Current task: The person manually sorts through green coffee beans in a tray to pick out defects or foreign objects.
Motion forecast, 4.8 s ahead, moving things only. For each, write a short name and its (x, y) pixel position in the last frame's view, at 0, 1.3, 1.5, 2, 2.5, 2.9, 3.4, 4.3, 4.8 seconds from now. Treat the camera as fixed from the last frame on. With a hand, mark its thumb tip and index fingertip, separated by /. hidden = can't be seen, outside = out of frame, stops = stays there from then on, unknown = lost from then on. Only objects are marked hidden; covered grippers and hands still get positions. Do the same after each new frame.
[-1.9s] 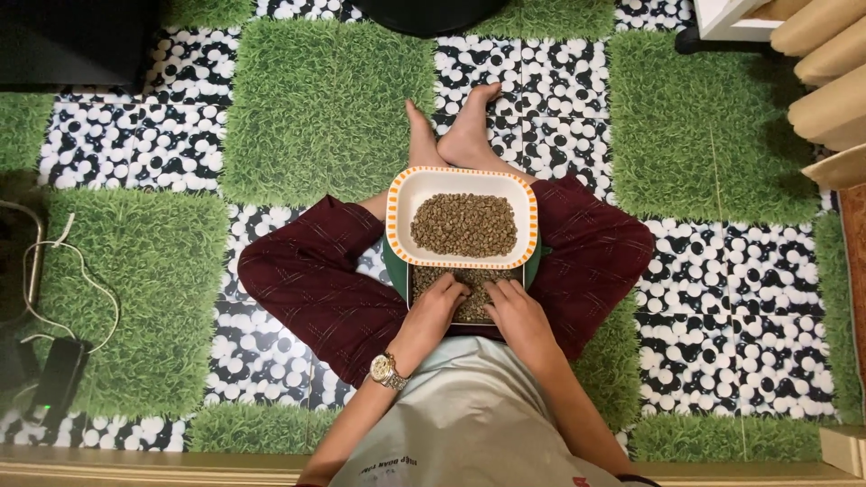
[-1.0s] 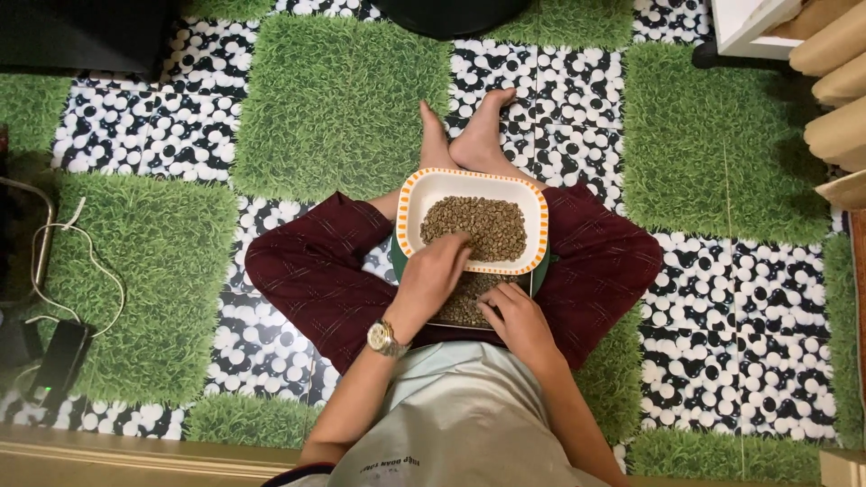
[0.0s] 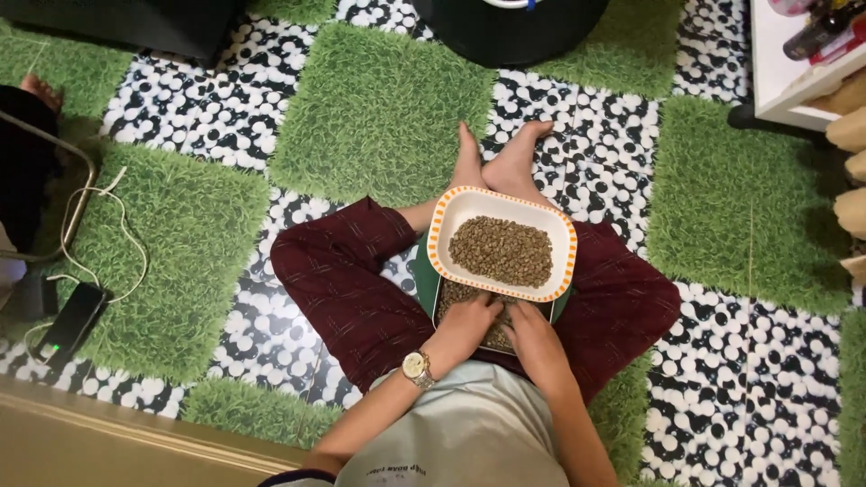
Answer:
left hand: (487, 317)/(497, 310) (488, 261)/(494, 252) (483, 242)/(488, 229) (481, 249)/(489, 229) (484, 326)/(482, 312) (483, 325)/(480, 313) (471, 242)/(475, 233) (482, 324)/(468, 329) (463, 317)/(476, 305)
right hand: (504, 326)/(510, 313) (498, 320)/(497, 316) (498, 322)/(497, 317) (504, 315)/(504, 306) (517, 253)/(511, 242) (515, 311)/(510, 301) (506, 325)/(504, 318) (495, 319)/(497, 308) (518, 328)/(519, 321)

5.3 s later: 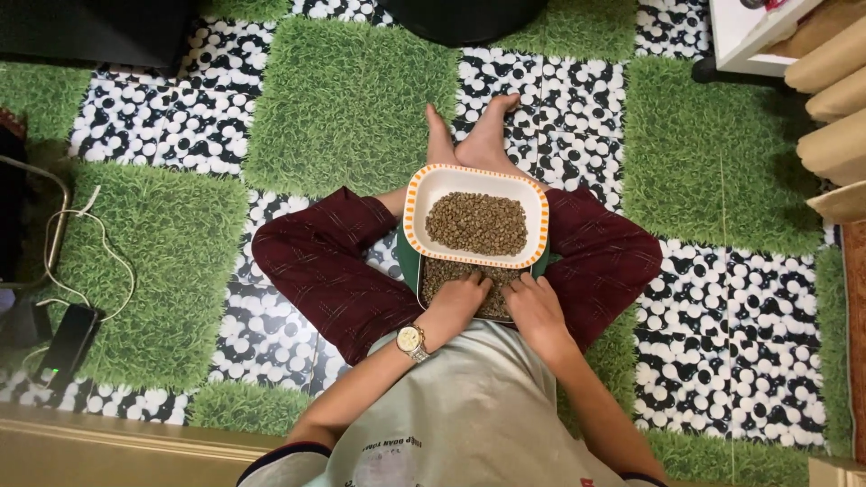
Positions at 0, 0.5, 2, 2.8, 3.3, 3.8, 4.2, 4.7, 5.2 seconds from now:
left hand: (472, 300)/(483, 282) (472, 296)/(480, 281) (481, 290)/(476, 291) (449, 217)/(449, 217) (456, 224)/(452, 211) (469, 305)/(465, 298) (458, 298)/(449, 291) (464, 304)/(459, 287) (450, 306)/(454, 295)
right hand: (500, 297)/(508, 297) (495, 296)/(506, 295) (510, 256)/(514, 245) (494, 298)/(504, 292) (494, 299)/(504, 301) (526, 253)/(527, 251) (535, 263)/(533, 255) (500, 303)/(495, 286) (493, 306)/(492, 293)

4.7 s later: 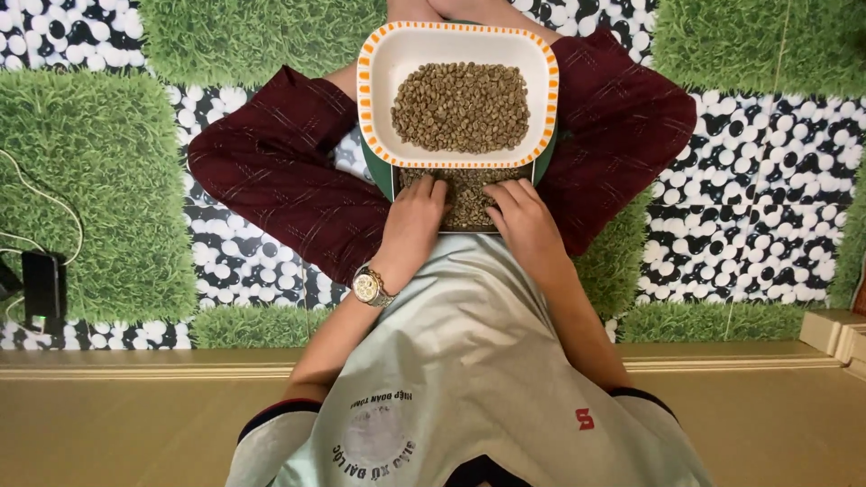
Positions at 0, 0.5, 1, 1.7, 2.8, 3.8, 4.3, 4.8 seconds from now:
left hand: (447, 208)/(439, 190) (431, 213)/(434, 200) (420, 207)/(436, 193) (417, 212)/(437, 194) (427, 208)/(438, 189) (419, 110)/(414, 115) (445, 202)/(434, 191) (434, 201)/(444, 187)
right hand: (490, 208)/(483, 188) (481, 211)/(479, 196) (475, 202)/(476, 196) (465, 131)/(470, 132) (477, 195)/(483, 178) (477, 203)/(479, 194) (485, 160)/(489, 149) (475, 202)/(478, 186)

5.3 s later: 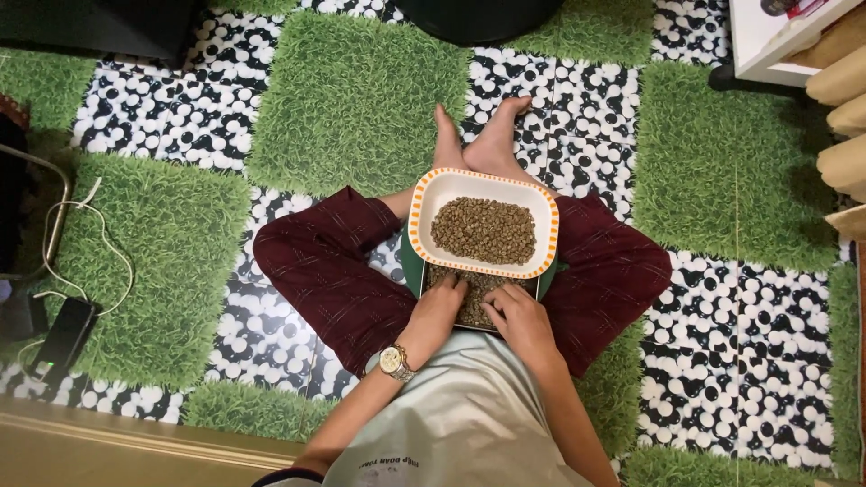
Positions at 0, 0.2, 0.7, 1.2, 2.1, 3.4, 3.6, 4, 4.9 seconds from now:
green coffee bean: hidden hidden hidden hidden hidden (484, 307) (487, 305) (493, 290) hidden
left hand: (451, 300)/(463, 291) (455, 299)/(462, 295) (470, 299)/(465, 296) (469, 239)/(468, 237) (443, 303)/(462, 289) (452, 237)/(449, 234) (446, 239)/(447, 232) (447, 289)/(442, 281) (441, 308)/(450, 304)

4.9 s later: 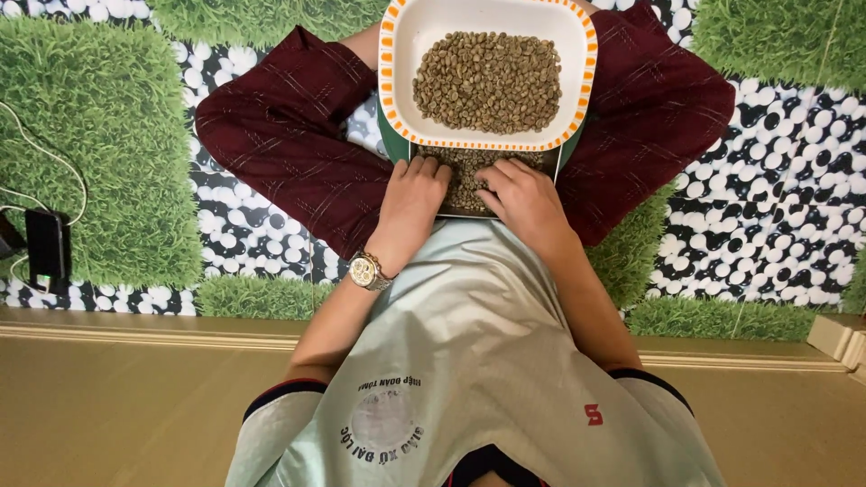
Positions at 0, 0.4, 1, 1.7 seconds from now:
left hand: (431, 182)/(442, 177) (433, 181)/(445, 180) (445, 193)/(441, 197) (461, 81)/(458, 71)
right hand: (481, 191)/(481, 179) (479, 192)/(482, 186) (488, 135)/(488, 128) (503, 168)/(502, 146)

